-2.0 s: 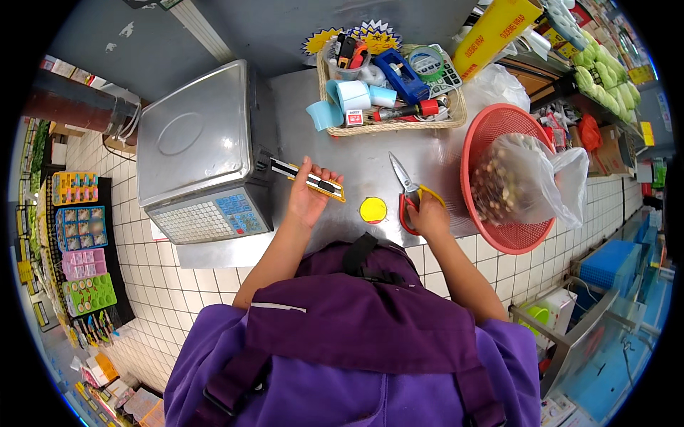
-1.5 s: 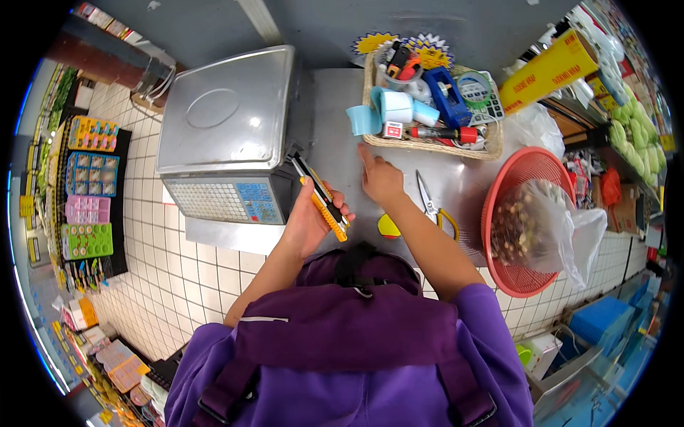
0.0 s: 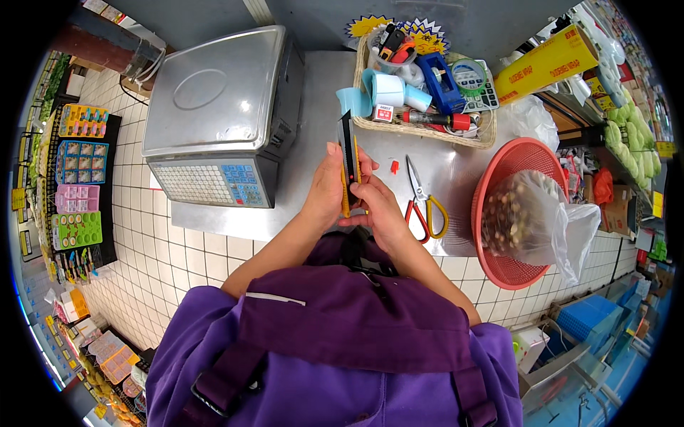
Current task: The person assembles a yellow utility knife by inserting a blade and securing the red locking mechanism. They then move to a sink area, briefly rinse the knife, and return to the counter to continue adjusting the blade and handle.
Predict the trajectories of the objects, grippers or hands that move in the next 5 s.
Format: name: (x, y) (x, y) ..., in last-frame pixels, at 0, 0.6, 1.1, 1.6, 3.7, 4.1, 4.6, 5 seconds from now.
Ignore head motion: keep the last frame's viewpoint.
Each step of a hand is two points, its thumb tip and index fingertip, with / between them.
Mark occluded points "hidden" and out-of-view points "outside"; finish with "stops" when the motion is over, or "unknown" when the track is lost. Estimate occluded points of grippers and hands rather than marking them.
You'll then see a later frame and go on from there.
yellow utility knife handle: (349, 167) (304, 131) (313, 134) (334, 128) (231, 138) stops
black blade with slider: (348, 155) (317, 160) (328, 157) (350, 148) (345, 166) (345, 164) (335, 163) (335, 164)
left hand: (329, 143)/(364, 164) (275, 109)/(320, 119) (280, 109)/(323, 116) (358, 165)/(353, 137) (346, 165)/(348, 168) (353, 168)/(351, 169) (345, 167)/(343, 167) (350, 172)/(347, 170)
right hand: (355, 183)/(348, 186) (352, 205)/(345, 199) (354, 187)/(350, 187) (376, 181)/(373, 184) (388, 179)/(369, 177) (381, 195)/(369, 176) (375, 189)/(366, 179) (372, 183)/(365, 184)

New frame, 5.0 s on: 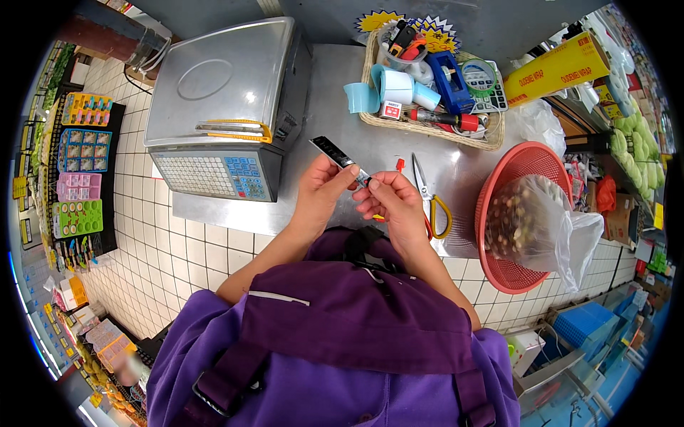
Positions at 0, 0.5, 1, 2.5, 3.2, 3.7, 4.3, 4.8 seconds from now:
yellow utility knife handle: (236, 130) (236, 130) (292, 154) (310, 149) (338, 119) (321, 128) (325, 126) (343, 138)
black blade with slider: (340, 160) (355, 163) (346, 168) (356, 173) (353, 135) (335, 142) (338, 146) (346, 143)
left hand: (355, 169)/(352, 167) (284, 165)/(275, 136) (277, 160)/(293, 136) (292, 149)/(314, 127) (332, 166)/(321, 122) (348, 143)/(349, 130) (343, 131)/(351, 127) (341, 145)/(364, 148)
right hand: (377, 181)/(370, 182) (381, 178)/(379, 179) (378, 179)/(377, 181) (387, 187)/(387, 187) (383, 166)/(377, 167) (367, 178)/(362, 175) (375, 195)/(365, 176) (366, 193)/(374, 195)

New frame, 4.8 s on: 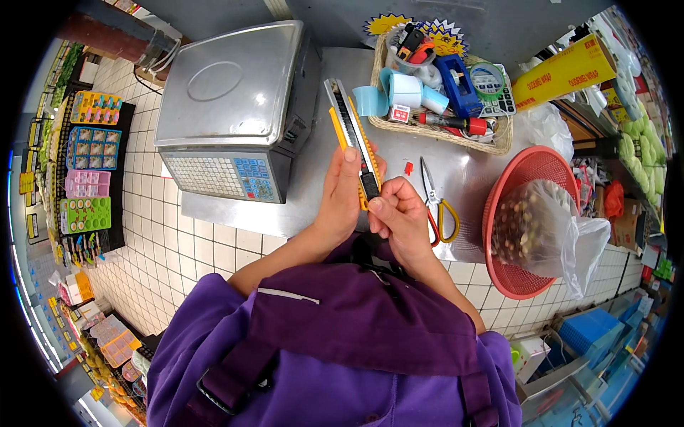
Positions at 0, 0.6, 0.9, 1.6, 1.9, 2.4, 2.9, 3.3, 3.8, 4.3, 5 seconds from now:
yellow utility knife handle: (352, 141) (348, 150) (348, 151) (343, 155) (344, 165) (349, 170) (335, 172) (335, 162) (336, 165) (329, 159) (319, 154)
black blade with slider: (355, 146) (349, 149) (348, 149) (341, 151) (342, 159) (342, 147) (319, 146) (314, 137) (315, 141) (301, 139) (284, 138)
small red locking cap: (408, 168) (408, 168) (408, 168) (408, 168) (408, 168) (408, 168) (409, 167) (400, 186) (390, 188) (385, 183) (389, 175)
left hand: (350, 148)/(372, 151) (337, 157)/(370, 163) (343, 160)/(371, 170) (305, 125)/(357, 143) (312, 139)/(361, 159) (324, 147)/(365, 166) (326, 148)/(348, 162) (338, 146)/(352, 149) (332, 145)/(353, 149) (330, 141)/(349, 141) (325, 141)/(335, 133)
right hand: (373, 196)/(382, 198) (364, 202)/(380, 203) (364, 202)/(381, 207) (368, 205)/(361, 186) (365, 209)/(360, 193) (372, 195)/(363, 185) (410, 171)/(411, 159) (393, 186)/(394, 178) (387, 200)/(397, 180) (392, 197)/(392, 174) (395, 187)/(406, 177)

